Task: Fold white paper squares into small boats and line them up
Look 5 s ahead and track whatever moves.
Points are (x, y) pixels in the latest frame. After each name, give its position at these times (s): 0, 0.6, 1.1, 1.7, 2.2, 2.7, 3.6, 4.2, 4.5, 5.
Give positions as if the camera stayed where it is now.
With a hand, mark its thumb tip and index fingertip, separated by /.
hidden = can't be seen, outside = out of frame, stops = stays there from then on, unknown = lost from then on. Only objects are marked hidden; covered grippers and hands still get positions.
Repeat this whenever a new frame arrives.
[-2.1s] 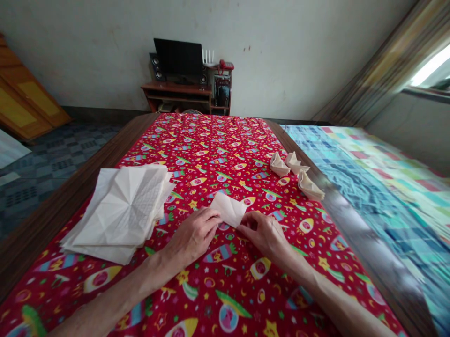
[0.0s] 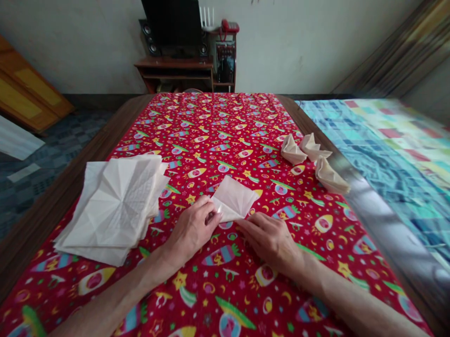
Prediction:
folded white paper square: (233, 199) (234, 199) (233, 199) (233, 199) (234, 199) (234, 197) (229, 201) (230, 199) (233, 202) (225, 215)
left hand: (219, 213)/(215, 220) (219, 212)/(213, 220) (219, 211)/(214, 219) (219, 212)/(213, 219) (218, 213)/(213, 220) (226, 225)/(238, 216) (199, 241)/(210, 222) (222, 237)/(233, 224) (210, 221)/(225, 219) (201, 229)/(213, 232)
right hand: (245, 229)/(239, 227) (248, 239)/(236, 224) (248, 237)/(238, 220) (246, 234)/(237, 219) (247, 231)/(242, 224) (249, 230)/(245, 231) (247, 228)/(245, 228) (249, 195)/(249, 180) (255, 210)/(249, 195) (239, 234)/(236, 230)

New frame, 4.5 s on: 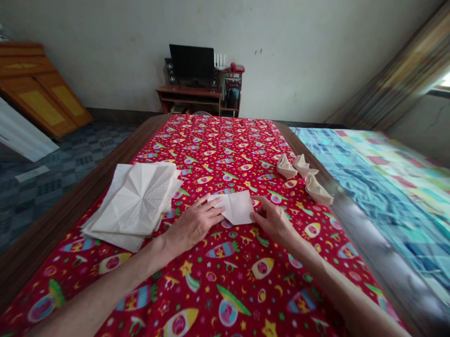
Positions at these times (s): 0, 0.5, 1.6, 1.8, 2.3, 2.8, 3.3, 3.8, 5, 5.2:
folded white paper square: (235, 206) (228, 215) (224, 211) (222, 211) (220, 210) (219, 208) (219, 208) (219, 208) (226, 210) (226, 209)
left hand: (215, 220)/(227, 220) (207, 226)/(217, 230) (207, 236)/(221, 226) (208, 238)/(222, 229) (209, 236)/(221, 223) (211, 241)/(226, 224) (209, 242)/(224, 227) stops
right hand: (253, 214)/(249, 201) (239, 233)/(237, 230) (234, 227)/(233, 229) (231, 219)/(232, 223) (227, 215)/(231, 218) (228, 215)/(231, 218) (228, 214)/(232, 219) (227, 214)/(232, 219) (243, 246)/(237, 226) (230, 248)/(224, 228)

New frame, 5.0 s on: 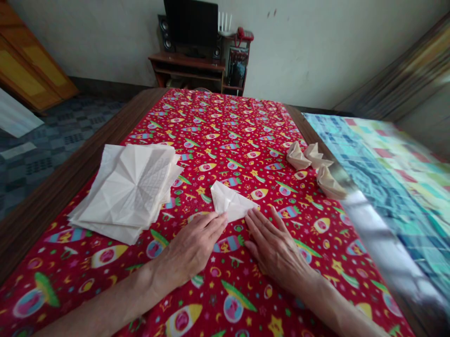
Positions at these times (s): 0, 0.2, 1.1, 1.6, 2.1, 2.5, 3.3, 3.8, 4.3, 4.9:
left hand: (211, 238)/(230, 224) (211, 237)/(229, 222) (213, 219)/(229, 215) (209, 222)/(227, 215) (207, 228)/(230, 213) (203, 235)/(227, 221) (204, 235)/(226, 221) (206, 236)/(225, 222) (213, 227)/(229, 221) (226, 216)/(235, 211)
right hand: (249, 241)/(244, 219) (235, 243)/(229, 221) (237, 224)/(233, 217) (234, 207)/(237, 211) (233, 207)/(237, 212) (234, 206)/(237, 211) (236, 206)/(237, 201) (232, 251)/(228, 217) (248, 232)/(242, 216) (250, 211)/(255, 203)

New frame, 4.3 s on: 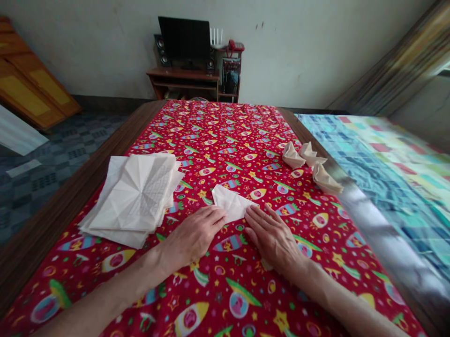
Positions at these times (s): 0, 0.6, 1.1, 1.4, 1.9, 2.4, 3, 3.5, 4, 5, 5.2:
left hand: (215, 228)/(230, 221) (227, 216)/(235, 211) (226, 208)/(235, 188) (227, 208)/(235, 191) (225, 207)/(233, 189) (221, 200)/(221, 195) (220, 197)/(219, 201) (209, 208)/(216, 204) (240, 230)/(247, 209) (224, 205)/(221, 191) (224, 205)/(219, 200)
right hand: (248, 230)/(242, 216) (250, 210)/(254, 203) (248, 212)/(252, 205) (250, 210)/(253, 206) (248, 209)/(248, 201) (248, 200)/(250, 203) (245, 199)/(244, 203) (251, 210)/(244, 207) (254, 223)/(243, 205) (245, 204)/(244, 186) (244, 205)/(242, 183)

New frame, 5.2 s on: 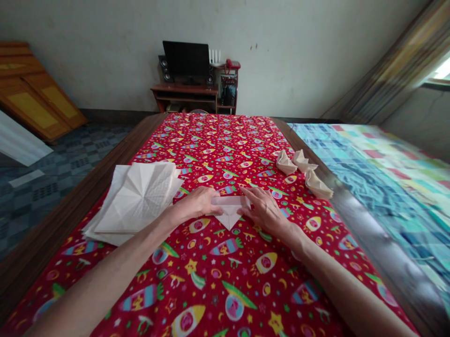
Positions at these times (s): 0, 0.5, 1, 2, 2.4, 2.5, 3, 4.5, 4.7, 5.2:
folded white paper square: (229, 210) (230, 193) (232, 207) (230, 203) (230, 198) (229, 198) (231, 198) (227, 201) stops
left hand: (221, 210)/(216, 205) (218, 190)/(219, 194) (218, 217)/(223, 215) (217, 204)/(214, 201) (233, 221)/(244, 207) (241, 228)/(246, 206) (239, 232)/(241, 208) (217, 206)/(221, 204) (216, 205)/(217, 205) (220, 207)/(220, 201)
right hand: (240, 209)/(238, 189) (246, 195)/(246, 198) (248, 217)/(243, 215) (247, 206)/(254, 212) (246, 205)/(254, 213) (246, 205)/(254, 213) (247, 226)/(234, 213) (234, 210)/(234, 207) (230, 210)/(236, 208) (229, 206)/(234, 207)

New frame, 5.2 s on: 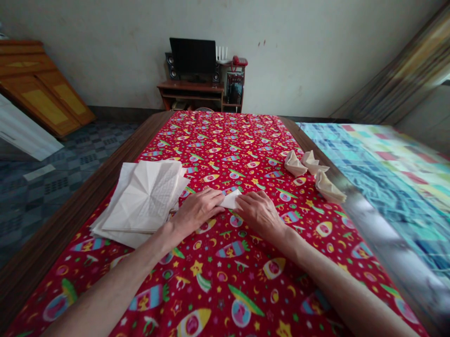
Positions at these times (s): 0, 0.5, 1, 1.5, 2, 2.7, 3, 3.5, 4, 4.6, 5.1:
folded white paper square: (231, 200) (231, 199) (232, 196) (228, 198) (232, 209) stops
left hand: (226, 208)/(226, 201) (223, 204)/(222, 205) (224, 197)/(227, 185) (227, 198)/(229, 194) (222, 203)/(233, 196) (222, 208)/(235, 198) (223, 213)/(232, 206) (226, 219)/(233, 214) (225, 219)/(231, 213) (223, 210)/(223, 211) (224, 206)/(217, 208)
right hand: (235, 208)/(240, 209) (238, 207)/(239, 209) (240, 200)/(240, 201) (239, 202)/(236, 203) (244, 207)/(238, 204) (245, 211)/(240, 208) (245, 212)/(238, 206) (244, 221)/(237, 217) (242, 221)/(234, 220) (242, 210)/(242, 215) (241, 206)/(246, 212)

